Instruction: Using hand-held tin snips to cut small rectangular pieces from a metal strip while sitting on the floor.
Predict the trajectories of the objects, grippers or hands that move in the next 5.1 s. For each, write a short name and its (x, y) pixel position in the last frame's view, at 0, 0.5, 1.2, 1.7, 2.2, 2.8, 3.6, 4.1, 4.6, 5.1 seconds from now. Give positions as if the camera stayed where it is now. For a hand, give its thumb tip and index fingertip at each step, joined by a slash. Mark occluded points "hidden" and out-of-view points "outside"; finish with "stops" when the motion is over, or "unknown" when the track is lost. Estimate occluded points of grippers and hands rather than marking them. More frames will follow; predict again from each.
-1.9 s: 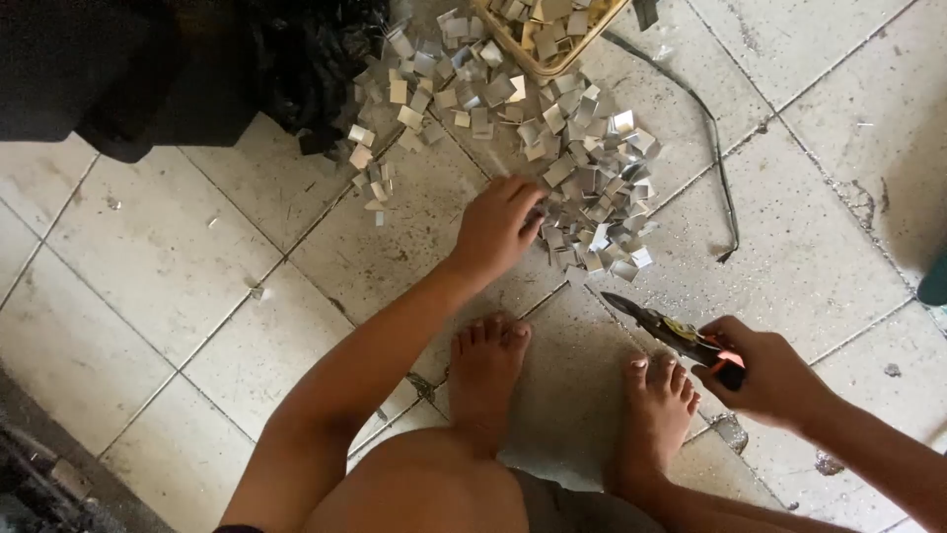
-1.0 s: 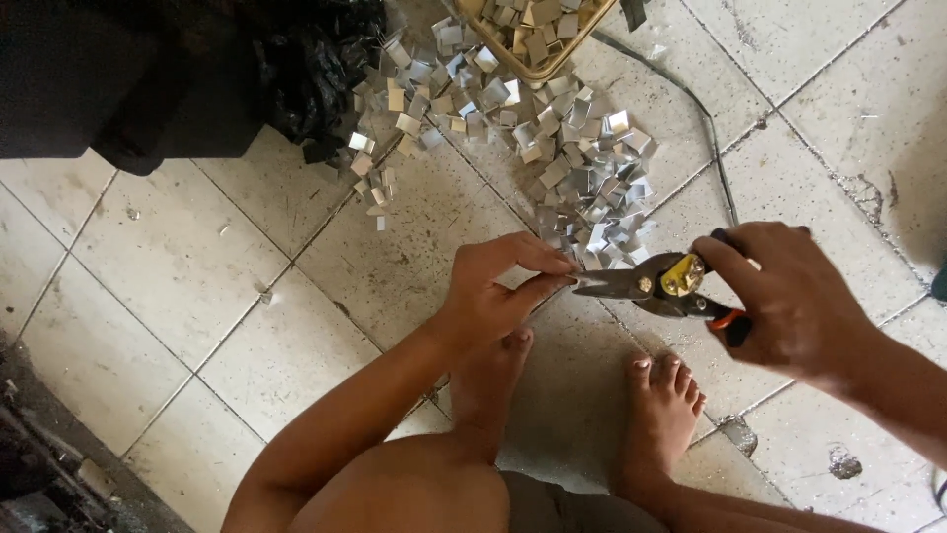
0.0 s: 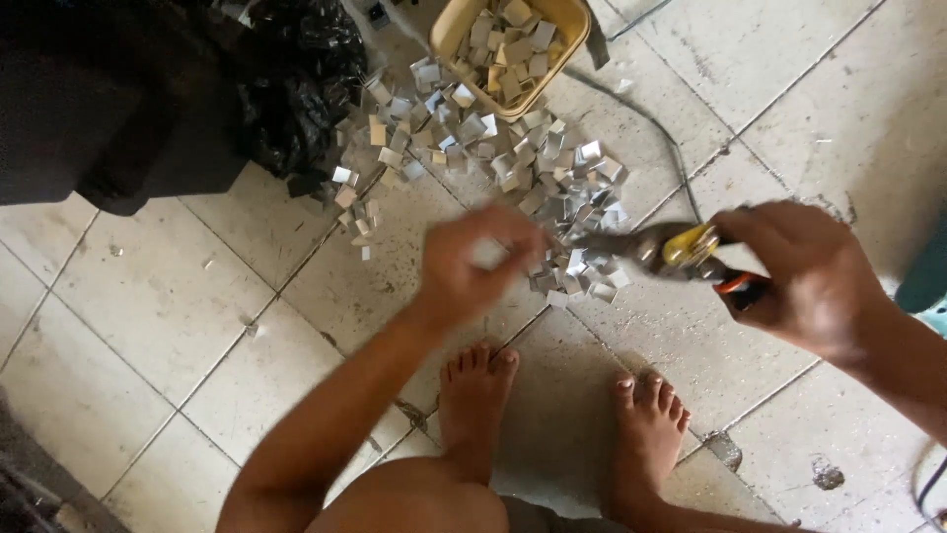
tin snips with black and orange handles: (690, 253) (728, 249) (697, 265) (682, 263) (686, 262) (686, 256) (685, 270) (673, 263) stops
small silver metal piece: hidden hidden (526, 194) (553, 251) (549, 271) (548, 272) hidden hidden hidden hidden
small silver metal piece: hidden hidden hidden hidden hidden hidden hidden (525, 224) (555, 266) (545, 275)
left hand: (543, 252)/(539, 244) (524, 185)/(517, 179) (527, 200)/(531, 183) (557, 261)/(553, 219) (543, 280)/(534, 231) (541, 285)/(529, 219) (516, 106)/(514, 81) (518, 224)/(519, 213) (561, 280)/(549, 225) (547, 286)/(530, 219)
right hand: (720, 270)/(716, 223) (757, 280)/(745, 222) (731, 304)/(724, 241) (729, 296)/(704, 220) (732, 239)/(720, 216) (748, 246)/(714, 202) (724, 309)/(712, 239) (725, 295)/(696, 229) (725, 296)/(698, 214) (727, 252)/(702, 224)

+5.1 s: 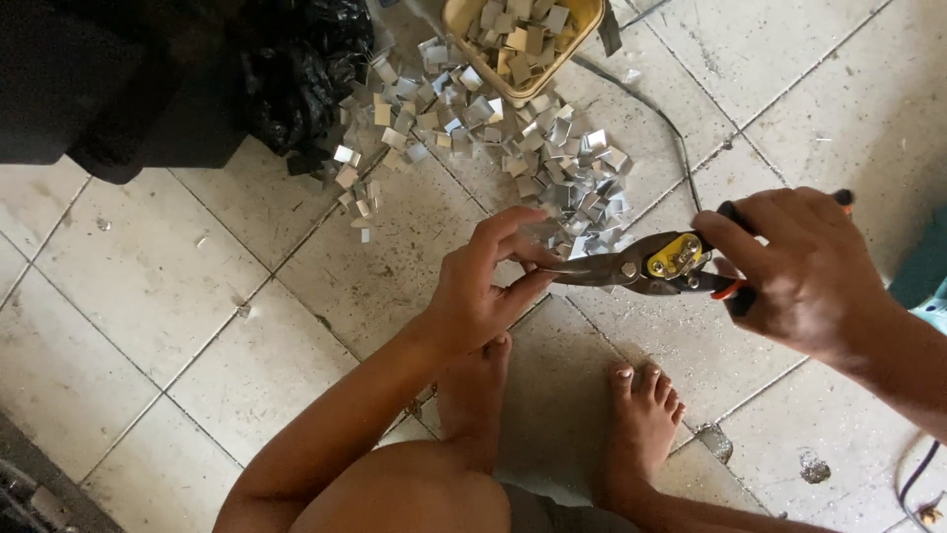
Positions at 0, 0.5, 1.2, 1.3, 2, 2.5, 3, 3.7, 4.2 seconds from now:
tin snips with black and orange handles: (676, 265) (717, 239) (691, 272) (691, 271) (676, 275) (691, 269) (719, 238) (680, 267) (673, 286)
small silver metal piece: hidden hidden (486, 172) (484, 171) (565, 269) (571, 272) hidden hidden hidden
small silver metal piece: hidden hidden hidden hidden hidden hidden hidden (501, 232) (570, 270)
left hand: (552, 281)/(539, 213) (549, 25)/outside (493, 169)/(490, 167) (490, 181)/(486, 171) (563, 280)/(557, 195) (564, 283)/(550, 196) (511, 126)/(506, 111) (516, 243)/(513, 237) (558, 282)/(559, 257)
right hand: (727, 249)/(704, 222) (763, 266)/(751, 213) (735, 310)/(722, 246) (735, 308)/(721, 243) (728, 306)/(695, 230) (734, 264)/(725, 233) (759, 281)/(749, 217) (726, 303)/(707, 239) (713, 324)/(691, 250)

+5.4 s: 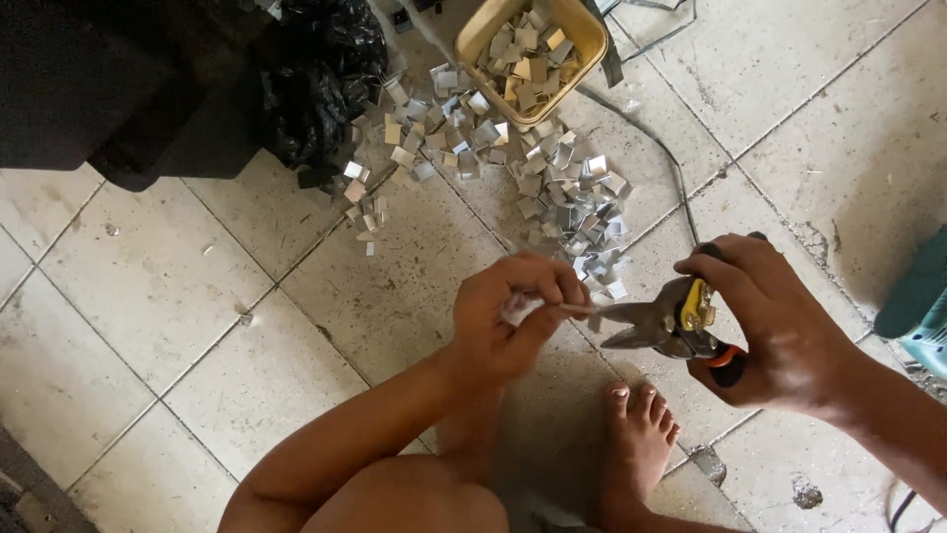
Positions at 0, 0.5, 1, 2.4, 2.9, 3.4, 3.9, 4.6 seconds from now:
tin snips with black and orange handles: (690, 318) (687, 314) (715, 275) (671, 305) (682, 310) (723, 268) (697, 282) (648, 324)
left hand: (567, 312)/(552, 300) (566, 312)/(553, 300) (544, 104)/(535, 84) (568, 283)/(572, 266) (571, 297)/(568, 282) (543, 120)/(535, 113) (527, 242)/(527, 220) (542, 284)/(545, 274)
right hand: (705, 360)/(685, 267) (699, 307)/(699, 274) (707, 325)/(725, 249) (695, 362)/(683, 271) (723, 331)/(703, 269) (753, 302)/(742, 234) (733, 319)/(716, 267) (685, 365)/(667, 306)

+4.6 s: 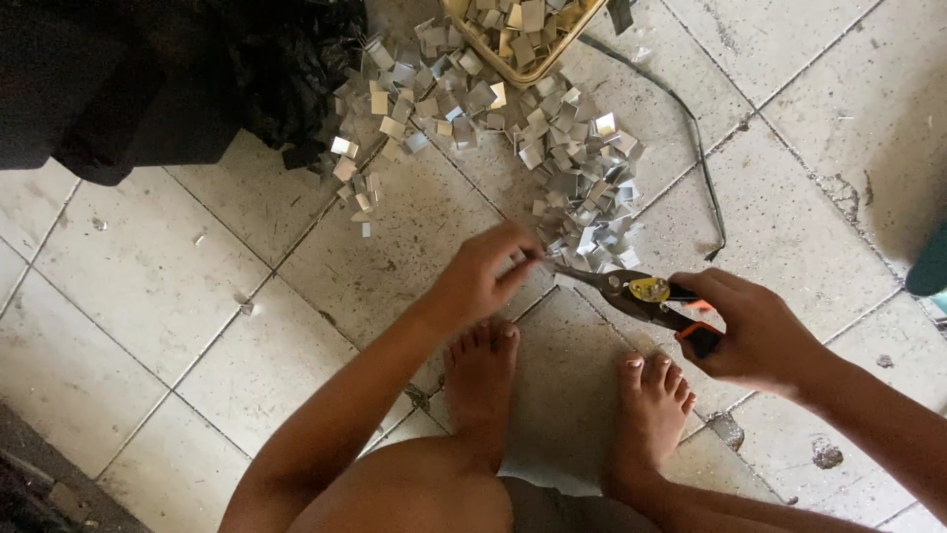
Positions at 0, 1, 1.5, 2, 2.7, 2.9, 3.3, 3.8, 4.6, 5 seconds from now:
tin snips with black and orange handles: (651, 301) (669, 309) (679, 289) (716, 285) (700, 308) (682, 311) (675, 317) (656, 311) (648, 310) (654, 304)
small silver metal piece: (545, 261) (552, 296) (559, 278) hidden hidden hidden hidden hidden hidden hidden
small silver metal piece: hidden hidden hidden hidden (541, 253) (546, 256) (542, 262) (532, 258) (529, 261) (553, 284)
left hand: (534, 267)/(536, 257) (539, 296)/(519, 297) (549, 289)/(540, 283) unknown
right hand: (691, 343)/(671, 282) (697, 323)/(690, 263) (707, 299)/(697, 254) (759, 336)/(757, 249) (704, 367)/(712, 318) (693, 376)/(695, 319) (691, 378)/(692, 322) (674, 368)/(673, 314) (679, 358)/(670, 303) (690, 338)/(675, 270)

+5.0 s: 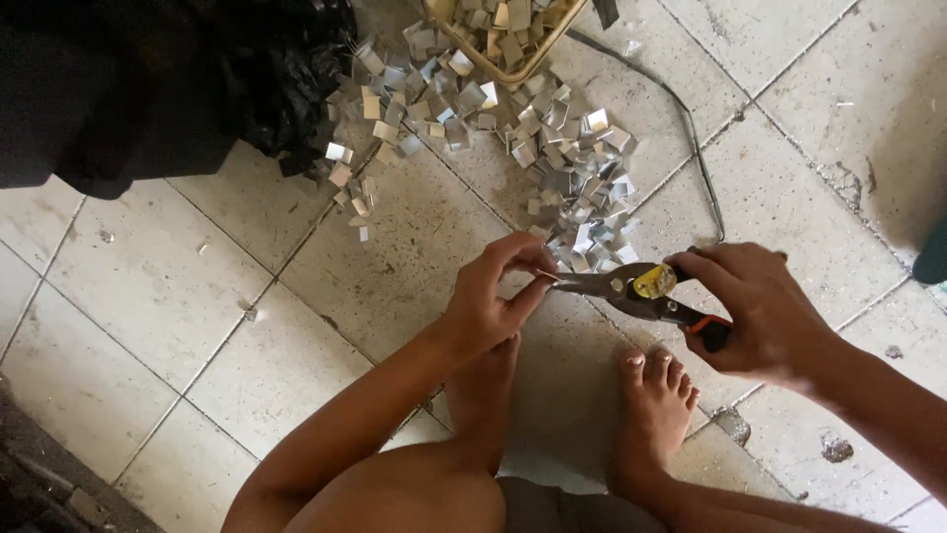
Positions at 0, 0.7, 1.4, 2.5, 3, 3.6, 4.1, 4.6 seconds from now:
tin snips with black and orange handles: (654, 293) (677, 258) (671, 271) (673, 273) (693, 251) (685, 248) (675, 258) (635, 266)
small silver metal piece: (549, 275) (526, 269) hidden hidden hidden hidden hidden hidden
small silver metal piece: hidden hidden (508, 236) (563, 271) (559, 270) (558, 237) hidden hidden
left hand: (548, 286)/(538, 239) (522, 276)/(499, 241) (515, 234)/(512, 213) (559, 285)/(547, 241) (549, 277)/(523, 229) (558, 237)/(541, 195) (440, 347)/(437, 340) (501, 360)/(498, 355)
right hand: (691, 326)/(674, 259) (733, 264)/(721, 227) (711, 310)/(694, 246) (706, 279)/(690, 233) (724, 280)/(714, 216) (722, 259)/(712, 213) (671, 298)/(673, 239) (637, 298)/(634, 247)

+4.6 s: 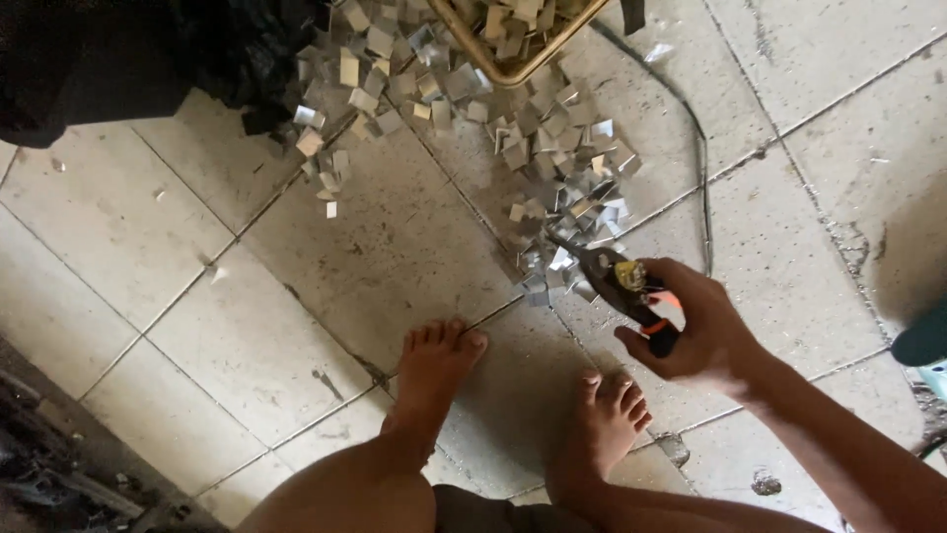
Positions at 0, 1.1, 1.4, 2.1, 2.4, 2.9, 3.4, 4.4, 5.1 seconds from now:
tin snips with black and orange handles: (627, 287) (667, 280) (671, 290) (664, 311) (662, 314) (653, 318) (659, 315) (700, 285) (658, 323)
small silver metal piece: hidden hidden hidden (542, 246) (538, 245) (548, 257) (541, 277) hidden hidden
left hand: (474, 347)/(471, 342) (440, 314)/(435, 306) (561, 262)/(561, 227) (540, 249)/(535, 220) (535, 251)/(528, 211) (542, 277)/(547, 243) (540, 289)/(543, 274) (545, 169)/(537, 173) (541, 253)/(543, 229)
right hand: (623, 322)/(630, 267) (678, 341)/(684, 273) (673, 351)/(692, 286) (670, 376)/(691, 306) (669, 382)/(690, 305) (650, 381)/(678, 298) (675, 377)/(691, 290) (717, 333)/(717, 267) (650, 381)/(661, 350)

